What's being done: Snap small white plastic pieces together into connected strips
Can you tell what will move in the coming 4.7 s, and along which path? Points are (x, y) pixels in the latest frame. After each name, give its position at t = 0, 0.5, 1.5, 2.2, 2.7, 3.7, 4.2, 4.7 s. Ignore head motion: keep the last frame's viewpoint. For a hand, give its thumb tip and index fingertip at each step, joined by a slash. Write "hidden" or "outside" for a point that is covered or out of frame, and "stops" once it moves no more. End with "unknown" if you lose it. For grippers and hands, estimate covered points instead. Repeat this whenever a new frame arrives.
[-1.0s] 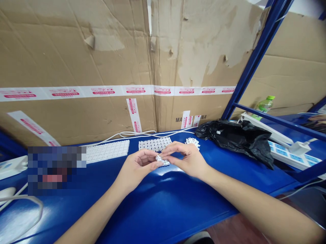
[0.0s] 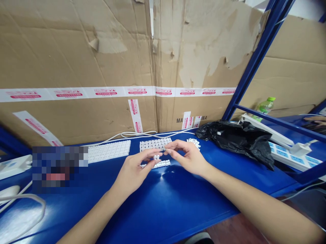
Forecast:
small white plastic block: (157, 157) (163, 159) (173, 161) (172, 161) (172, 161) (168, 160) (168, 160) hidden
small white plastic block: hidden hidden hidden hidden hidden (174, 149) (174, 154) (168, 160)
left hand: (159, 159)/(161, 151) (158, 161)/(155, 139) (145, 161)/(146, 155) (144, 171)/(145, 164) (145, 166)/(146, 168) (143, 157)/(141, 156) (148, 158)/(148, 158) (151, 161)/(152, 161)
right hand: (168, 151)/(164, 150) (166, 165)/(153, 162) (179, 164)/(172, 160) (169, 169)/(166, 163) (166, 167)/(164, 164) (176, 147)/(172, 147) (174, 155)/(170, 152) (167, 167)/(163, 160)

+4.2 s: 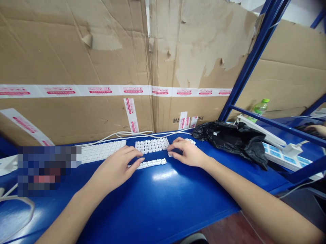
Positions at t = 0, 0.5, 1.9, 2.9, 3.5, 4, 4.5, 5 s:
small white plastic block: (170, 155) (163, 161) (160, 162) (156, 160) (157, 162) (161, 163) (161, 163) (158, 159)
left hand: (143, 158)/(143, 158) (146, 162)/(147, 162) (158, 159)/(159, 151) (158, 163)/(158, 154) (160, 165)/(159, 153) (162, 168)/(161, 154) (163, 167)/(160, 155) (160, 163)/(157, 153)
right hand: (170, 155)/(166, 152) (162, 167)/(159, 160) (166, 161)/(161, 150) (182, 142)/(181, 142) (168, 160)/(165, 155) (168, 159)/(163, 158) (165, 162)/(161, 164) (168, 156)/(164, 154)

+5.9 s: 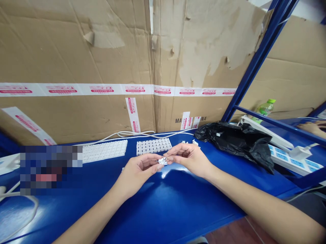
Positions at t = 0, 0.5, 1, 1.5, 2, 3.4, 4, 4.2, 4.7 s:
small white plastic block: (162, 161) (162, 162) (160, 164) (161, 167) (162, 165) hidden (163, 168) stops
left hand: (164, 166)/(164, 159) (165, 168)/(164, 160) (163, 168)/(163, 156) (163, 171)/(166, 155) (163, 169)/(165, 155) (163, 177)/(168, 167) (163, 173)/(167, 159) stops
right hand: (168, 160)/(167, 156) (170, 161)/(168, 165) (167, 166)/(165, 167) (167, 168)/(166, 171) (169, 167)/(168, 168) (168, 173)/(164, 175) (169, 168)/(166, 171) stops

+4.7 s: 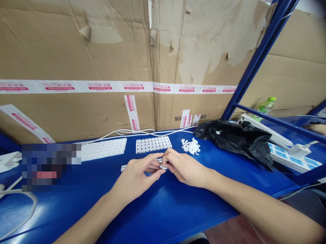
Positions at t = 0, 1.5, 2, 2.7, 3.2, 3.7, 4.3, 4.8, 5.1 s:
long strip of white plastic pieces: (126, 167) (126, 167) (126, 167) (126, 167) (126, 167) (126, 167) (126, 167) (145, 165) (146, 165)
small white plastic block: (163, 166) (162, 163) (162, 162) (163, 160) (165, 163) (170, 150) (172, 158) (169, 159) (168, 158)
left hand: (163, 172)/(166, 157) (164, 167)/(162, 154) (163, 165)/(161, 154) (162, 165)/(160, 153) (160, 164)/(159, 151) (145, 148)/(144, 144) (137, 152)/(138, 151) (134, 166)/(136, 158) (131, 168)/(135, 160)
right hand: (167, 165)/(166, 169) (166, 162)/(163, 161) (168, 162)/(165, 162) (166, 163)/(165, 155) (165, 167)/(158, 159) (170, 154)/(169, 151) (171, 155)/(167, 157) (167, 166)/(162, 157) (165, 166)/(161, 158)

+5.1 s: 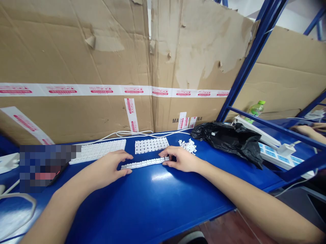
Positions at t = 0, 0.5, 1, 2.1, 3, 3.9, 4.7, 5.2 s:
long strip of white plastic pieces: (145, 163) (145, 163) (147, 163) (146, 164) (143, 165) (88, 168) (87, 166) (81, 164)
left hand: (131, 167)/(134, 160) (130, 165)/(132, 167) (140, 164)/(139, 165) (124, 185)/(126, 169) (123, 185)/(123, 172) (74, 178)/(70, 171) (71, 174)/(67, 173) (105, 165)/(107, 160)
right hand: (163, 165)/(159, 158) (161, 165)/(157, 160) (158, 166)/(154, 160) (178, 157)/(170, 152) (168, 161)/(162, 157) (118, 165)/(118, 155) (123, 162)/(119, 152) (138, 148)/(134, 149)

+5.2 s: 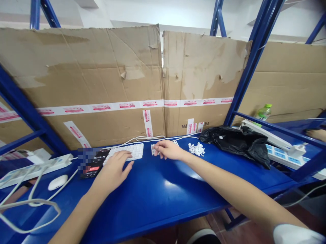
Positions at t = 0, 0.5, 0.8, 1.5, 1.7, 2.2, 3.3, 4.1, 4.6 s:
small white plastic block: hidden hidden hidden hidden hidden (152, 154) (152, 157) (166, 167) (169, 166)
left hand: (132, 161)/(132, 158) (143, 148)/(149, 146) (144, 156)/(143, 148) (146, 157)/(145, 150) (145, 157)/(144, 154) (145, 156)/(143, 152) (153, 159)/(153, 158) (168, 167)/(171, 163) (172, 167)/(172, 166)
right hand: (156, 149)/(152, 150) (184, 135)/(181, 136) (182, 140)/(179, 142) (181, 144)/(178, 145) (181, 144)/(178, 145) (181, 145)/(178, 146) (184, 141)/(183, 141) (189, 146)/(185, 144) (186, 143)/(184, 139)

